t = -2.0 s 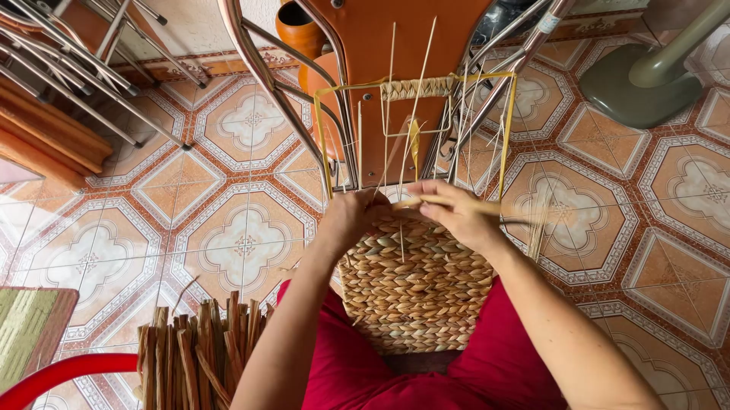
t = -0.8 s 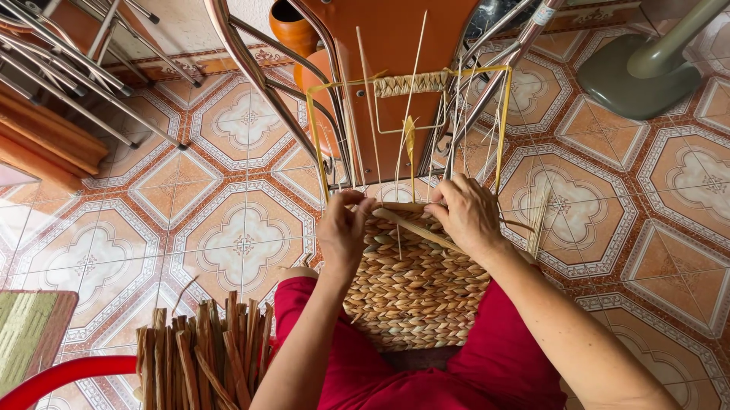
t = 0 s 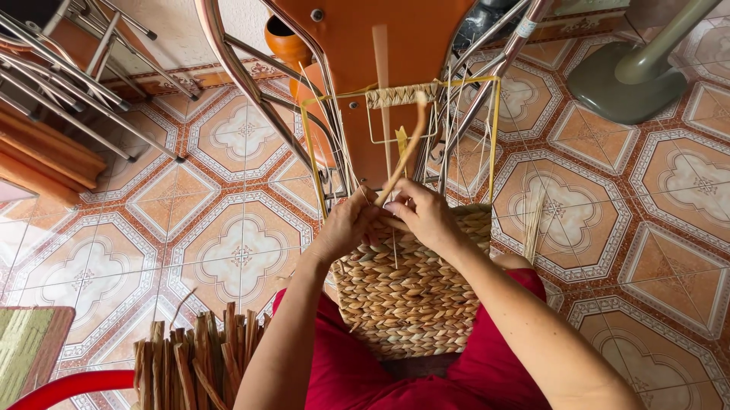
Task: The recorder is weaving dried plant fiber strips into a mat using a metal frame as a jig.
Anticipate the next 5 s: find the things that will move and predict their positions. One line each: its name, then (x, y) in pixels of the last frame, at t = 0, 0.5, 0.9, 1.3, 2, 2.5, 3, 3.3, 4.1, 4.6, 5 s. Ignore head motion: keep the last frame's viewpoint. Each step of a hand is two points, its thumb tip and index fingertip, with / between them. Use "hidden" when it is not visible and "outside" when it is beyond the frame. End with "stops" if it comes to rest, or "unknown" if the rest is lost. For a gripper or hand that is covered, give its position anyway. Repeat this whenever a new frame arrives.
tan dried fiber strip: (405, 157) (446, 270) (444, 270) (404, 233) (398, 177) (414, 167) (481, 207) stops
short brown dried fiber strip: (395, 223) (415, 211) (414, 213) (453, 214) (490, 226) (424, 224) (435, 240) stops
long olive-tan dried fiber strip: hidden hidden hidden hidden hidden hidden hidden hidden hidden (194, 341) (295, 272)
left hand: (376, 206)/(375, 210) (390, 207)/(394, 202) (384, 196)/(384, 197) (382, 210)/(379, 189) (393, 195)/(385, 205) (395, 198)/(399, 199) (369, 218)/(372, 200) (242, 324)/(238, 321) (241, 355)/(233, 357) (202, 342)/(205, 341) (326, 234)/(328, 232)
right hand: (388, 204)/(384, 197) (421, 212)/(427, 195) (433, 214)/(439, 211) (421, 252)/(428, 243) (422, 192)/(415, 184) (427, 185)/(424, 183) (457, 210)/(454, 203) (462, 215)/(463, 208) stops

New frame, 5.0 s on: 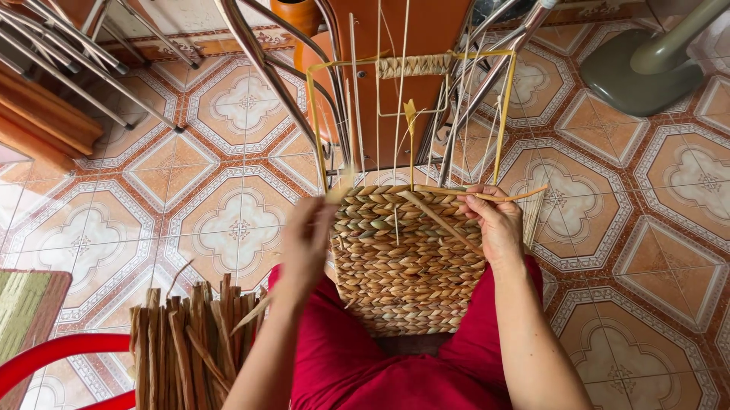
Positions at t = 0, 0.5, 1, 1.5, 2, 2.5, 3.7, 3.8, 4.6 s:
tan dried fiber strip: (485, 196) (514, 195) (477, 188) (501, 182) (499, 177) (476, 179) (486, 168) (456, 186) hidden
short brown dried fiber strip: (440, 222) (455, 227) (452, 221) (424, 206) (417, 203) (423, 206) (459, 225) (466, 231) hidden
long olive-tan dried fiber strip: (299, 245) (363, 256) (682, 216) (515, 237) (517, 255) (434, 193) (488, 255) (493, 258) (462, 196)
left hand: (332, 209)/(334, 207) (435, 204)/(433, 195) (400, 178)/(399, 183) (403, 181)/(402, 195) (393, 175)/(395, 199) (400, 186)/(400, 171) (429, 182)/(431, 180) (431, 181)/(434, 179) (440, 193)/(440, 193)
right hand: (471, 197)/(471, 191) (462, 200)/(456, 197) (708, 171)/(712, 161) (425, 187)/(428, 188) (418, 184)/(410, 183) (435, 223)/(448, 213) (455, 190)/(464, 171) (465, 194)/(478, 189) (458, 200)/(462, 198)

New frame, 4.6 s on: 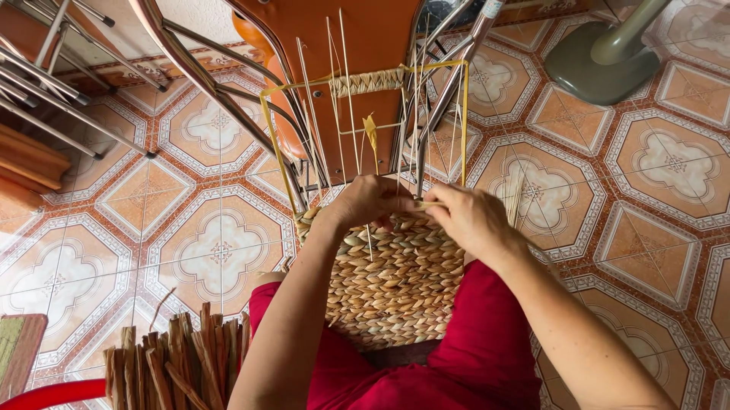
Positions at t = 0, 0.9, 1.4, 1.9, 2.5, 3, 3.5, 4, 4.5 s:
tan dried fiber strip: hidden (432, 231) (434, 234) (431, 237) (431, 161) (458, 174) (434, 193) hidden hidden
long olive-tan dried fiber strip: (431, 205) (495, 187) (443, 199) (444, 199) hidden hidden (444, 219) (439, 202) (477, 182)
left hand: (409, 205)/(409, 204) (405, 188)/(396, 193) (404, 189)/(406, 192) (405, 186)/(401, 186) (410, 194)/(398, 198) (411, 190)/(407, 191) (411, 182)/(416, 179) (411, 183)/(412, 187) (419, 193)/(414, 191)
right hand: (428, 209)/(432, 206) (450, 189)/(433, 187) (455, 204)/(466, 207) (423, 227)/(436, 231) (428, 199)/(431, 194) (416, 202)/(420, 201) (447, 195)/(455, 190) (455, 204)/(447, 200) (440, 190)/(432, 175)

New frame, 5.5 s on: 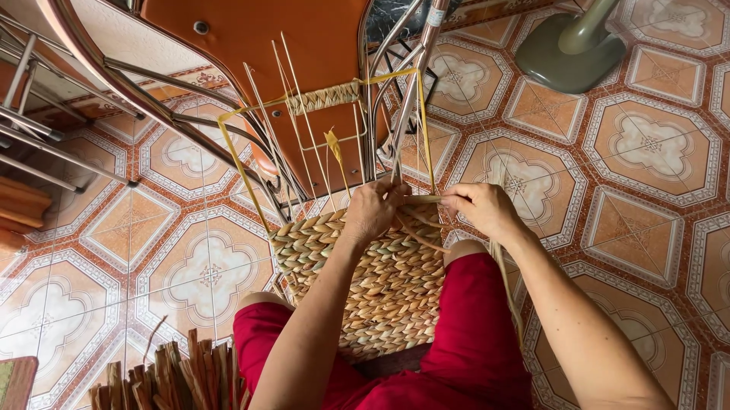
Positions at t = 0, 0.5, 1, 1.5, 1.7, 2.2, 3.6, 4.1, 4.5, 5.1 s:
tan dried fiber strip: (422, 233) (421, 227) (423, 181) (434, 189) (428, 196) (431, 197) (426, 196) (432, 194) (437, 192) hidden
long olive-tan dried fiber strip: (496, 251) (426, 202) (478, 261) (462, 285) (466, 286) (463, 265) (463, 265) (468, 274) (469, 280) (467, 288)
long pale dried fiber strip: hidden hidden hidden hidden hidden hidden (382, 209) (342, 296) (373, 259) (429, 192)
left hand: (404, 188)/(406, 190) (404, 188)/(401, 186) (409, 194)/(406, 197) (419, 188)/(412, 194) (421, 186)/(417, 189) (228, 286)/(226, 271) (379, 221)/(381, 229) (417, 205)/(414, 200) (415, 197)/(416, 186) (422, 210)/(416, 206)
right hand: (447, 202)/(444, 199) (421, 239)/(434, 220) (438, 190)/(431, 182) (430, 197)/(438, 183) (437, 195)/(442, 192) (445, 192)/(446, 195) (440, 196)/(440, 197) (446, 193)/(440, 191) unknown

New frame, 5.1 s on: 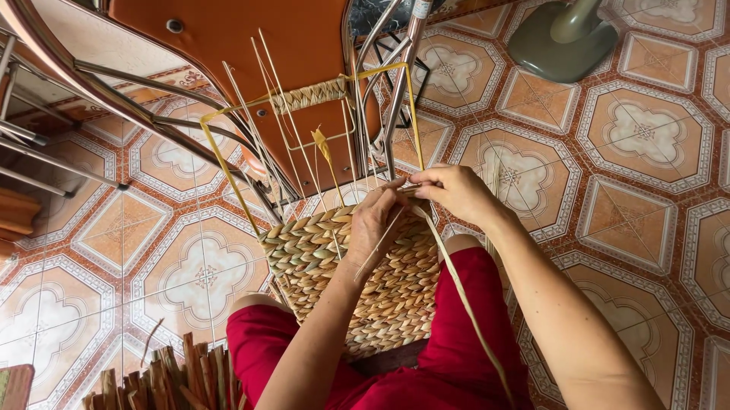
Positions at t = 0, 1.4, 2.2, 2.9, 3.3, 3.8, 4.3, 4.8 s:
long olive-tan dried fiber strip: (459, 285) (414, 113) (446, 213) (390, 189) (330, 194) (331, 190) (331, 184) (396, 148)
long pale dried fiber strip: (416, 189) (433, 197) (484, 139) (442, 221) (462, 227) (431, 184) (408, 227) (381, 276)
left hand: (410, 207)/(403, 204) (410, 172)/(402, 186) (413, 185)/(412, 182) (417, 178)/(419, 184) (413, 170)/(417, 180) (418, 188)/(417, 188) (411, 173)/(402, 172) (405, 203)/(392, 188)
right hand: (417, 190)/(412, 178) (420, 163)/(423, 153) (482, 153)/(474, 154) (426, 198)/(426, 177) (438, 198)/(431, 179) (427, 184)/(423, 174) (425, 193)/(415, 177) (424, 192)/(418, 185)

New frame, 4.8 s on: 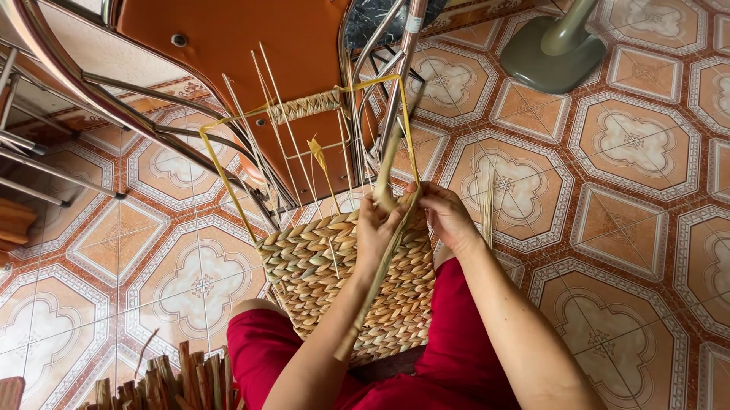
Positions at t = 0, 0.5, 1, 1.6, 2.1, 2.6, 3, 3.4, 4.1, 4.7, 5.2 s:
long olive-tan dried fiber strip: (390, 154) (352, 246) (326, 155) (305, 177) (320, 248) (263, 284) (297, 264) (313, 270) (281, 227) (231, 217) (252, 244)
long pale dried fiber strip: (376, 279) (375, 285) (374, 296) (378, 297) (371, 316) (365, 195) (301, 215) (351, 203) (376, 204) (354, 190) (372, 122)
left hand: (399, 208)/(386, 192) (372, 318)/(377, 315) (393, 199)/(394, 181) (381, 199)/(382, 177) (414, 252)/(386, 191) (360, 208)/(348, 212) (384, 189)/(388, 187) (378, 200)/(379, 182) (378, 232)/(359, 206) (378, 205)/(361, 201) (373, 186)/(371, 190)
right hand: (418, 196)/(412, 190) (420, 199)/(410, 177) (407, 186)/(407, 178) (407, 184)/(401, 184) (404, 183)/(403, 177) (390, 201)/(387, 191) (396, 182)/(394, 178) (394, 183)/(386, 189) (389, 181)/(391, 180) (377, 195)/(374, 192) (386, 185)/(382, 184)

